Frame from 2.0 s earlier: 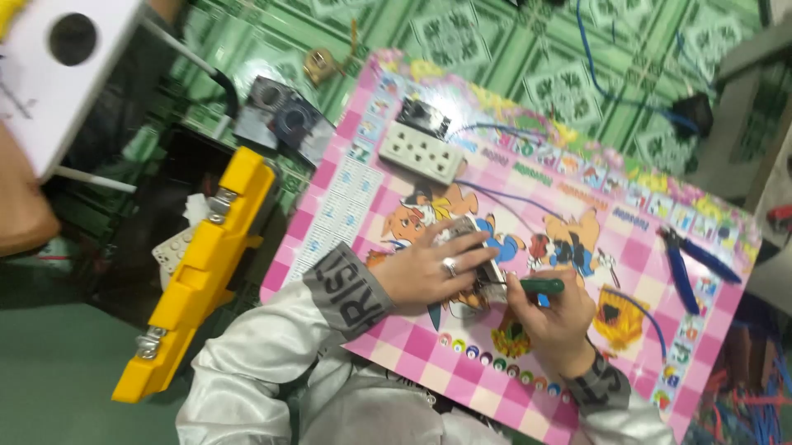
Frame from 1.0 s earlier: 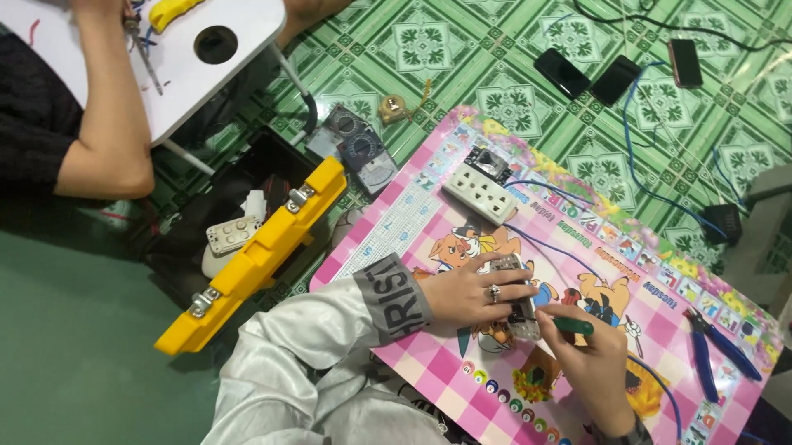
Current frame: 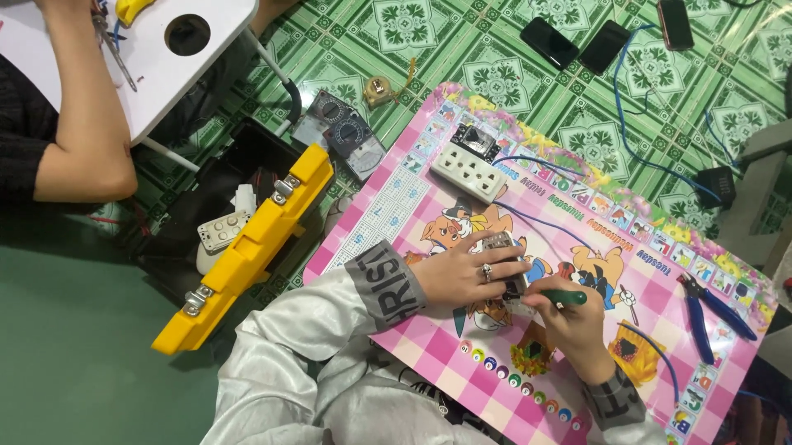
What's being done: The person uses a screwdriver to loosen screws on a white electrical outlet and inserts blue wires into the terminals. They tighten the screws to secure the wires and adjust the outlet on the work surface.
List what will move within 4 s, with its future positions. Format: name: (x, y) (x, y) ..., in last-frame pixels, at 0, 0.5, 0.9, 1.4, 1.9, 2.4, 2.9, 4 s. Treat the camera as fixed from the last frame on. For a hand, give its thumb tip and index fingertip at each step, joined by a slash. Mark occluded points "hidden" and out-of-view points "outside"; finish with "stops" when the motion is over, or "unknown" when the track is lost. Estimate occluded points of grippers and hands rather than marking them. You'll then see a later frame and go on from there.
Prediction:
right hand: (524, 292)/(526, 293) (540, 297)/(525, 296) (529, 300)/(523, 296) (534, 300)/(523, 292) (535, 292)/(536, 290) (532, 298)/(532, 292) (534, 303)/(526, 289) (550, 310)/(539, 294)

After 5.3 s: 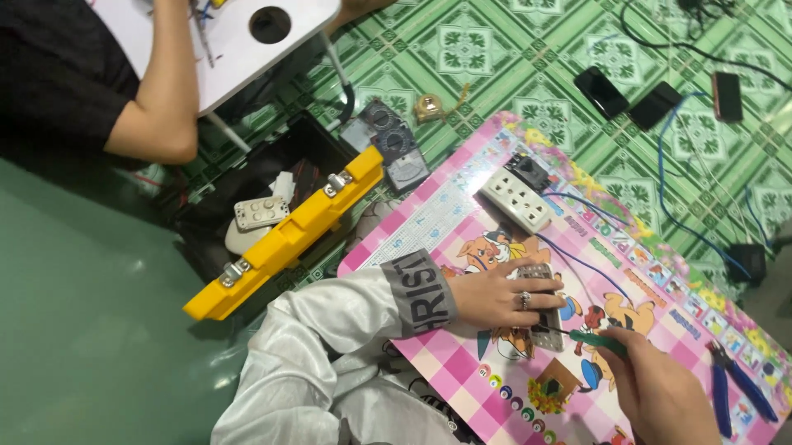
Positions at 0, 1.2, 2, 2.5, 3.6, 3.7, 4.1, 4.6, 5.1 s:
right hand: (600, 360)/(609, 335) (567, 356)/(591, 356) (583, 347)/(598, 328) (588, 339)/(616, 363) (596, 362)/(601, 346) (582, 361)/(591, 344) (568, 355)/(573, 342) (572, 355)/(575, 341) (576, 358)/(578, 347)

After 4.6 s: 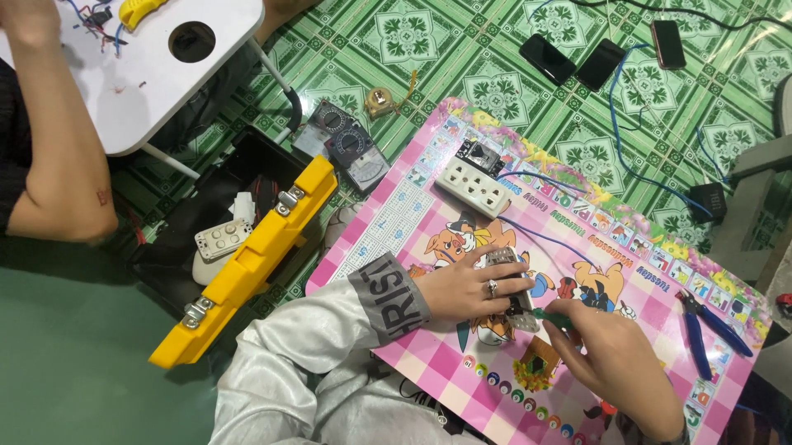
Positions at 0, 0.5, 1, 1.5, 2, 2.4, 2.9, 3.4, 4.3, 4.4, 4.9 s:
green-handled screwdriver: (551, 318) (555, 322) (569, 315) (567, 317) (576, 324) (586, 332) (575, 323) (569, 332) (570, 331) (569, 331) (559, 322)
white outlet with metal bracket and dark back: (512, 288) (513, 289) (522, 291) (526, 291) (542, 291) (536, 300) (533, 292) (533, 292) (533, 291) (532, 291) (525, 290)
left hand: (508, 302)/(498, 303) (506, 302)/(500, 302) (510, 294)/(507, 299) (518, 296)/(517, 299) (532, 301)/(537, 302) (526, 305)/(511, 305) (522, 300)/(506, 298) stops
right hand: (549, 332)/(550, 317) (552, 335)/(553, 323) (566, 329)/(572, 314) (565, 328)/(568, 313) unknown

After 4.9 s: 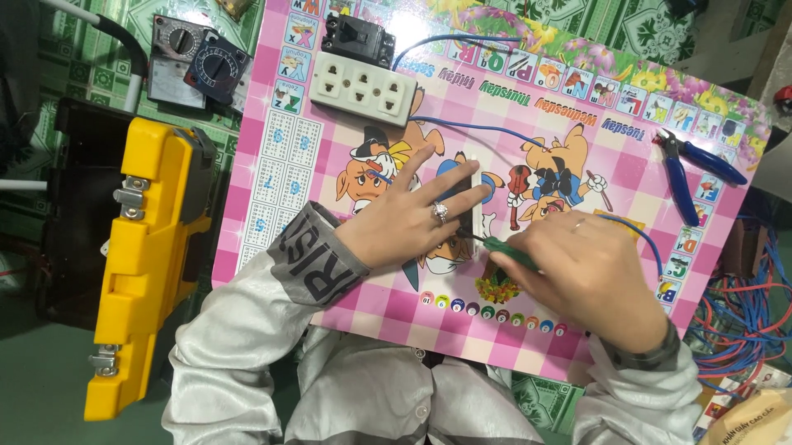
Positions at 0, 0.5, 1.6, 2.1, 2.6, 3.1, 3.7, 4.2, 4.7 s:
green-handled screwdriver: (505, 248) (538, 264) (524, 251) (523, 255) (516, 257) (518, 258) (515, 265) (531, 256) (571, 266)
left hand: (460, 219)/(447, 222) (464, 229)/(464, 228) (475, 234)/(478, 224) (475, 234)/(486, 219) (474, 228)/(466, 228) stops
right hand: (493, 254)/(526, 252) (536, 269)/(550, 262) (520, 255)/(535, 255) (518, 259)/(535, 259) (501, 257)/(544, 269) (493, 267)/(512, 249) (502, 277)/(526, 269) (511, 239)/(555, 269) (546, 265)/(559, 267)

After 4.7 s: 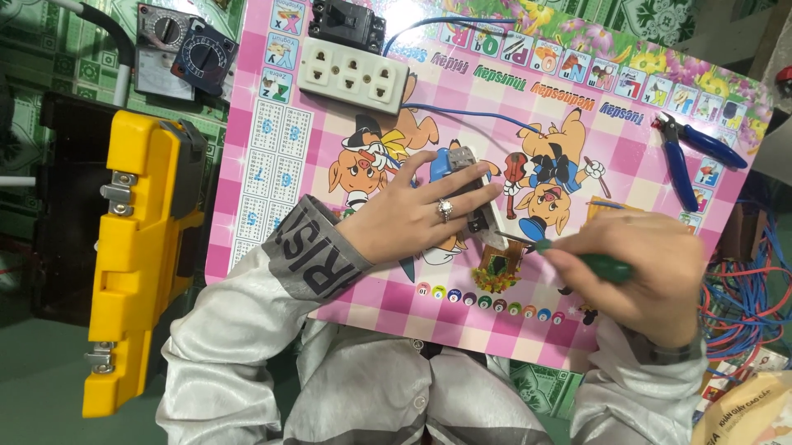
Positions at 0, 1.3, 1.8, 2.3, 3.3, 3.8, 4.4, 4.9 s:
green-handled screwdriver: (569, 255) (528, 249) (514, 249) (518, 228) (524, 235) (525, 240) (532, 246) (520, 248)
right hand: (543, 254)/(557, 256) (505, 249)/(526, 252) (481, 239)/(516, 247) (491, 243)/(509, 220) (496, 221)/(531, 238) (519, 269)/(498, 238) (526, 252)/(515, 245) (511, 259)/(506, 247)

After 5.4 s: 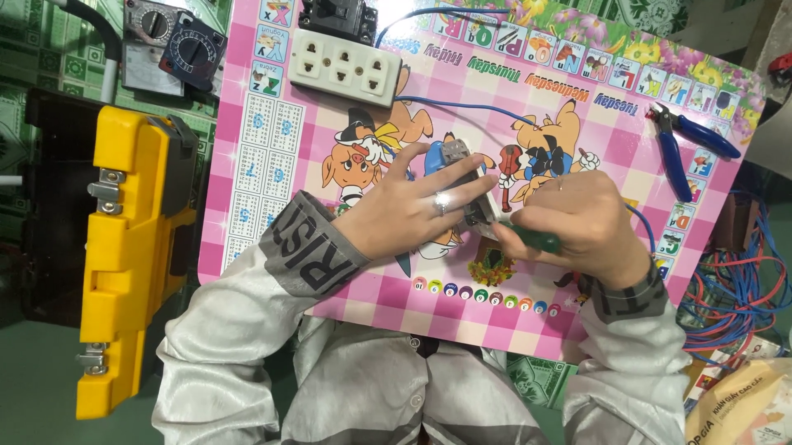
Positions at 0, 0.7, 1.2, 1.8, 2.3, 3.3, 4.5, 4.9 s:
green-handled screwdriver: (522, 234) (515, 251) (515, 231) (523, 235) (523, 235) (525, 240) (509, 232) (561, 230)
right hand: (495, 221)/(528, 231) (506, 272)/(490, 248) (491, 217)/(510, 226) (512, 256)/(495, 230) (501, 243)/(518, 233) (522, 248)/(499, 234) (482, 218)/(515, 230) (518, 227)/(532, 227)

